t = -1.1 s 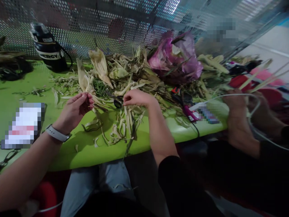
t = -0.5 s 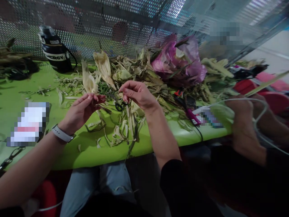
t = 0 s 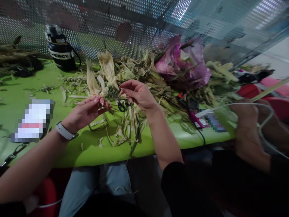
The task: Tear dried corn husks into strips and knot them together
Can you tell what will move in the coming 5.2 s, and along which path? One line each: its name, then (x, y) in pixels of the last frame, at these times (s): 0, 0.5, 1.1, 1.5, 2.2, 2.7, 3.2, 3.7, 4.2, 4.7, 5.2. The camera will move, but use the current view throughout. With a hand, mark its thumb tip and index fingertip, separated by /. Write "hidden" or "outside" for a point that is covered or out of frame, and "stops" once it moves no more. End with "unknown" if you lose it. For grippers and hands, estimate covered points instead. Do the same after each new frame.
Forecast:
small pale corn husk strip: (103, 90) (102, 91) (103, 93) (105, 94) (112, 99) (112, 99) (109, 99) (111, 112) (110, 95) (105, 96) (113, 105)
left hand: (99, 100)/(101, 103) (100, 98)/(101, 102) (102, 101)/(105, 103) (103, 102)/(105, 103) (106, 107)/(108, 109) (106, 107)/(108, 110) (103, 105)/(105, 110) (112, 123)/(112, 127) (100, 100)/(101, 106) (99, 101)/(98, 107) (106, 116)/(107, 119)
right hand: (122, 90)/(121, 88) (117, 100)/(113, 97) (111, 101)/(114, 103) (112, 101)/(116, 102) (114, 95)/(118, 98) (114, 95)/(119, 97) (115, 100)/(118, 101) (112, 112)/(113, 112) (106, 106)/(110, 108) (106, 100)/(110, 105) (113, 104)/(117, 105)

